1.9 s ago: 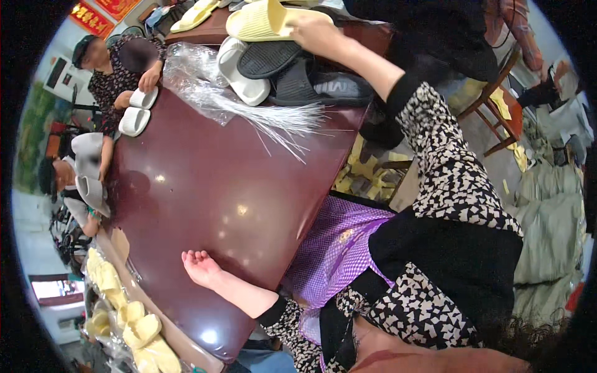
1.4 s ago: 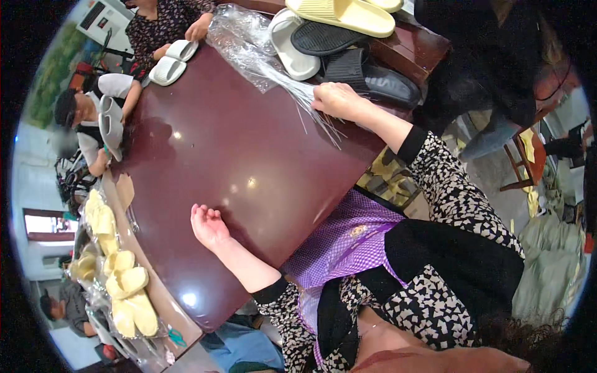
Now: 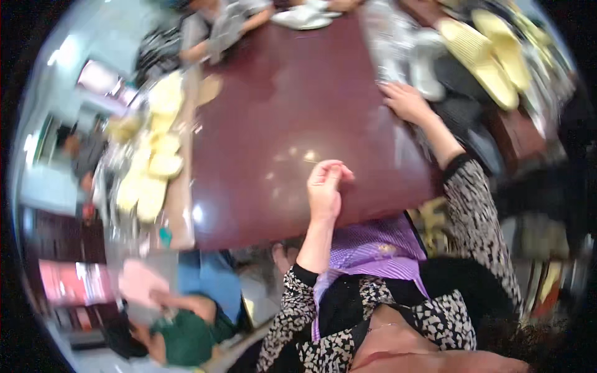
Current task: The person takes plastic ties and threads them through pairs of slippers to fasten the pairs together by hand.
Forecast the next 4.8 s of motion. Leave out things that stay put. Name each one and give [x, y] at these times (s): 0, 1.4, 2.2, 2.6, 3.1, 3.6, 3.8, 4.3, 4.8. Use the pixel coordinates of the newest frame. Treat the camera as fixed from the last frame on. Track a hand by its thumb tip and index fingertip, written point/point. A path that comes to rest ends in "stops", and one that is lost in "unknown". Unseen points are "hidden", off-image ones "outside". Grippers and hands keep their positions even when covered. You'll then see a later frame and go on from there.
pair of pink slippers: [145, 283] [145, 283] [145, 283] [145, 283] [145, 283] [145, 283] [145, 283] [264, 155] [301, 170]
clear plastic tie: hidden [235, 245] [268, 186] [261, 147] [255, 127] [273, 84] [279, 77] [281, 73] [279, 81]
left hand: [332, 168]/[335, 165] [223, 247]/[224, 239] [293, 206]/[295, 193] [289, 214]/[293, 209] [284, 218]/[289, 216] [251, 227]/[252, 220] [243, 204]/[231, 199] [258, 145]/[251, 145] [290, 165]/[284, 163]
right hand: [388, 106]/[383, 101] [271, 217]/[269, 215] [267, 182]/[268, 182] [270, 150]/[270, 152] [269, 135]/[267, 139] [281, 96]/[277, 101] [286, 89]/[282, 94] [289, 86]/[285, 90] [287, 94]/[282, 95]

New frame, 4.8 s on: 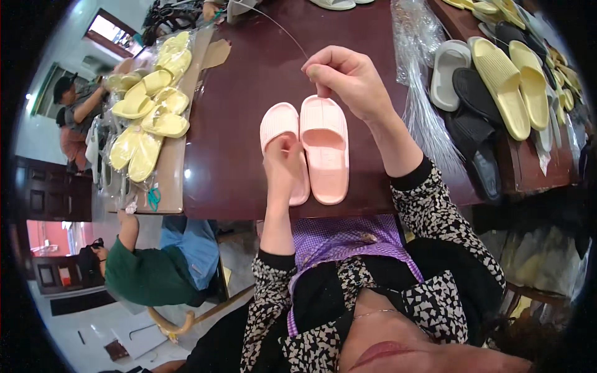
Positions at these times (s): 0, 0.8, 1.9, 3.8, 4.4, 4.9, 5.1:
pair of pink slippers: [306, 149] [304, 155] [305, 150] [306, 148] [289, 145] [276, 156] [282, 156]
clear plastic tie: [306, 58] [322, 100] [328, 171] [266, 113] [257, 108] [247, 110] [252, 110]
left hand: [297, 143]/[291, 140] [332, 190]/[335, 183] [310, 177]/[309, 175] [304, 149]/[301, 147] [274, 145]/[270, 138] [249, 125]/[244, 116] [249, 116]/[246, 106]
right hand: [312, 72]/[306, 73] [339, 144]/[337, 146] [342, 166]/[343, 174] [274, 111]/[277, 112] [262, 102]/[262, 102] [256, 107]/[256, 108] [255, 108]/[255, 108]

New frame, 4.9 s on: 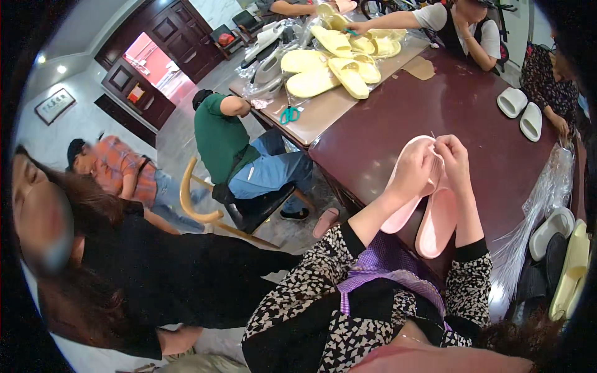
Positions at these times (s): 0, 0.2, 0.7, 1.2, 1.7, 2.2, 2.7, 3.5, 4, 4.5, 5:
pair of pink slippers: [427, 194] [427, 196] [426, 205] [429, 206] [434, 208] [434, 208] [433, 207] [433, 208] [433, 209] [431, 204] [508, 176]
clear plastic tie: [434, 142] [433, 143] [427, 151] [416, 147] [415, 154] [415, 156] [415, 157] [414, 158] hidden hidden hidden
left hand: [428, 154]/[431, 145] [428, 145]/[431, 136] [425, 156]/[428, 151] [406, 151]/[410, 150] [407, 150]/[411, 152] [408, 153]/[412, 154] [407, 154]/[412, 154] [410, 157]/[414, 157] [371, 163]/[371, 157] [381, 168]/[382, 163] [374, 165]/[377, 159]
right hand: [439, 145]/[438, 145] [437, 145]/[436, 144] [432, 152]/[431, 150] [426, 150]/[424, 147] [423, 155]/[422, 153] [424, 156]/[422, 155] [423, 157]/[421, 156] [419, 158]/[419, 158] [458, 164]/[461, 155] [419, 203]/[424, 203] [470, 177]/[463, 172]

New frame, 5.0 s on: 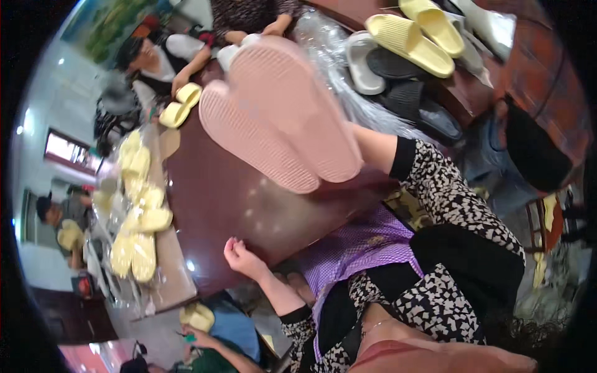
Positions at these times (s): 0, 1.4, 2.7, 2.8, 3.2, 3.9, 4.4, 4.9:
pair of pink slippers: [280, 117] [232, 210] hidden hidden hidden hidden hidden hidden
clear plastic tie: hidden hidden hidden hidden hidden hidden [334, 87] [318, 107]
left hand: [233, 245]/[230, 239] [241, 240]/[240, 234] [229, 252]/[227, 247] [233, 248]/[230, 243] [234, 244]/[231, 241] [235, 247]/[234, 242] [237, 245]/[235, 240] [315, 131]/[312, 128]
right hand: [269, 159]/[262, 164] [240, 210]/[223, 221] [361, 53]/[358, 52] [367, 87]/[363, 86] [364, 96]/[365, 94] [326, 81]/[328, 79] [337, 85]/[339, 83] [323, 112]/[323, 112]

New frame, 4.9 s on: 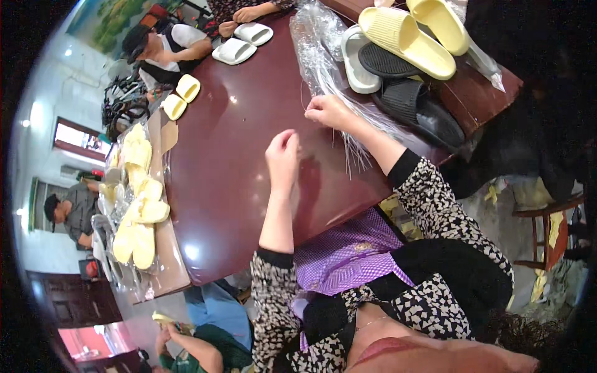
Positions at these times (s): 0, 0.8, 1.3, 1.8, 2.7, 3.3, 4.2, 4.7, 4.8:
clear plastic tie: [303, 108] [261, 143] [202, 217] [257, 196] [258, 173] [266, 175] [257, 180] [259, 183] [262, 183]
left hand: [296, 135]/[295, 131] [249, 141]/[248, 141] [194, 232]/[195, 231] [241, 212]/[242, 211] [215, 197]/[216, 197] [214, 198]/[214, 198] [209, 208]/[210, 207] stops
right hand: [308, 114]/[310, 113] [328, 107]/[326, 95] [335, 102]/[332, 89] [261, 180]/[255, 186] [265, 179]/[264, 186] [270, 176]/[270, 184] [268, 185]/[267, 192] stops

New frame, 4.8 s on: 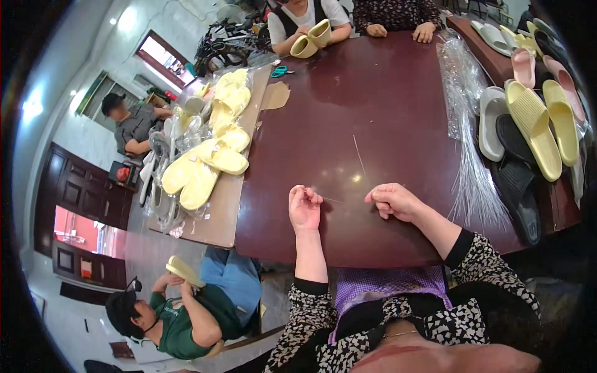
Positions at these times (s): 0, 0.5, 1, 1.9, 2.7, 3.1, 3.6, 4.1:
clear plastic tie: [368, 191] [369, 192] [363, 186] [366, 196] [378, 198] stops
left hand: [298, 189]/[300, 188] [298, 189]/[300, 189] [297, 189]/[299, 188] [303, 183]/[302, 181] stops
right hand: [373, 195]/[368, 202] [373, 194]/[368, 201] [371, 194]/[365, 201] [373, 193]/[369, 199] [382, 187]/[380, 195] stops

